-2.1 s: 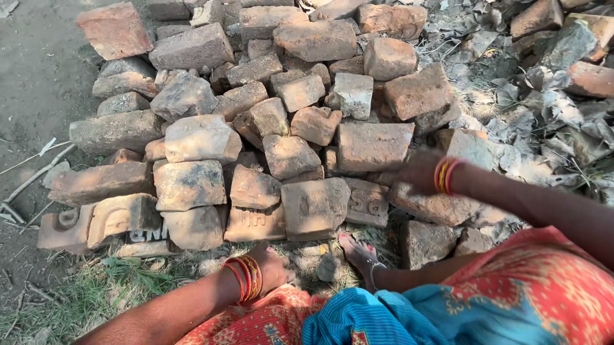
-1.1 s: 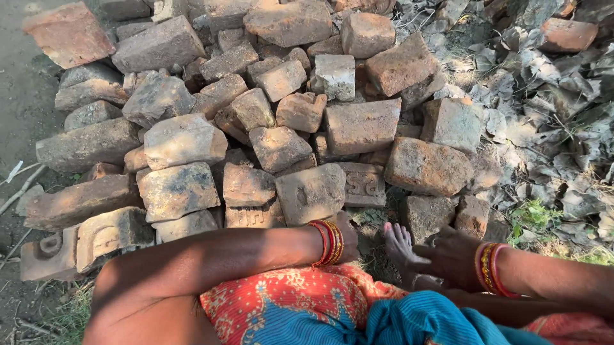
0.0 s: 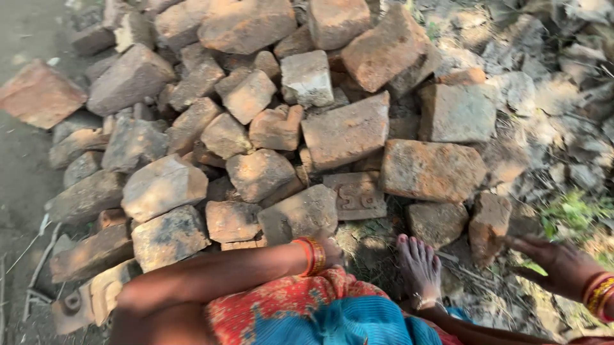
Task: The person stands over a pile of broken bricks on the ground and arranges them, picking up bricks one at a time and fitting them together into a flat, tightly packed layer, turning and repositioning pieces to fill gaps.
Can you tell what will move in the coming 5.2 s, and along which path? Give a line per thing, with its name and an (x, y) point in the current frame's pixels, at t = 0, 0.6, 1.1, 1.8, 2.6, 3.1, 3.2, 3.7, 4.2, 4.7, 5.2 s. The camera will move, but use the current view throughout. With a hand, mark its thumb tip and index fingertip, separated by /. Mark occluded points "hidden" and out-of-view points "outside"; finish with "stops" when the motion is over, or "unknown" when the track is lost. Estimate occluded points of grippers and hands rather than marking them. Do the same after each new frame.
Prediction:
small reddish-brown broken brick: (489, 226) (494, 226) (497, 226) (505, 217) (359, 207) (356, 219) (357, 220) (409, 225) (546, 211) (507, 215) (497, 231)
left hand: (332, 265)/(334, 262) (306, 244)/(336, 234) (314, 251)/(337, 229) (310, 247)/(332, 226) (311, 237)/(323, 208) (312, 240)/(332, 213) (312, 241)/(333, 213) (311, 232)/(329, 209) (312, 228)/(331, 205) (312, 223)/(330, 203) (312, 222)/(330, 203)
right hand: (484, 269)/(475, 230) (454, 233)/(480, 188) (469, 245)/(526, 214) (496, 223)/(521, 215) (375, 225)/(381, 182) (367, 249)/(367, 200) (365, 249)/(368, 198) (409, 251)/(427, 205) (500, 233)/(549, 213) (476, 239)/(534, 192) (470, 253)/(512, 197)

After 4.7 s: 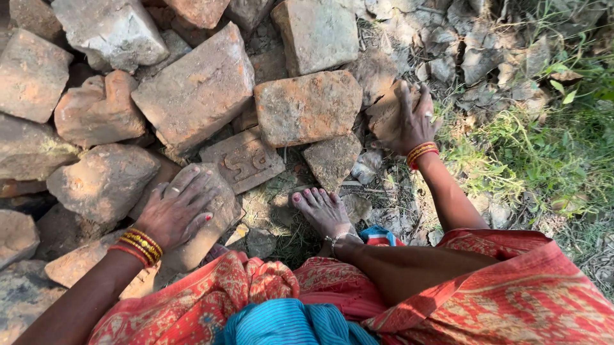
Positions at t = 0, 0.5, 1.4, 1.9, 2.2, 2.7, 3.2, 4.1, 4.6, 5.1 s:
small reddish-brown broken brick: (390, 117) (385, 139) (390, 139) (390, 139) (390, 139) (390, 139) (384, 138) (396, 138) stops
large speckled orange brick: (308, 107) (308, 107) (305, 110) (299, 136) (284, 149) (283, 142) (283, 142) (283, 142) (273, 158) (264, 143)
left hand: (208, 220)/(218, 187) (205, 221)/(217, 189) (209, 230)/(221, 195) (211, 235)/(219, 199) (213, 237)/(221, 198) (214, 229)/(223, 192) (213, 226)/(221, 191) (218, 223)/(220, 197) (235, 207)/(208, 153) (240, 200)/(243, 152)
right hand: (374, 150)/(403, 83) (371, 170)/(386, 98) (307, 159)/(245, 107) (298, 179)/(248, 141) (284, 200)/(252, 159) (336, 190)/(352, 150) (376, 174)/(387, 110) (322, 189)/(327, 124) (304, 150)/(309, 109) (286, 146)/(274, 95)

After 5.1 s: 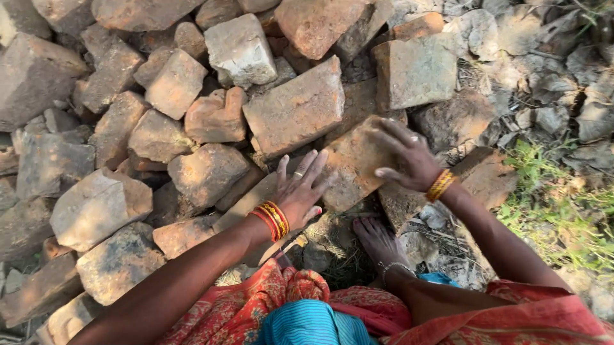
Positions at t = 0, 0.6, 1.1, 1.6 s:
large speckled orange brick: (357, 164) (367, 175) stops
gray-green half brick: (416, 73) (415, 89) (414, 89) (408, 68)
left hand: (320, 209)/(334, 168) (301, 296)/(317, 268) (297, 289)/(309, 243) (293, 311)/(305, 259)
right hand: (374, 170)/(375, 122) (426, 133)/(391, 67) (418, 136)/(391, 70) (396, 180)/(408, 134)

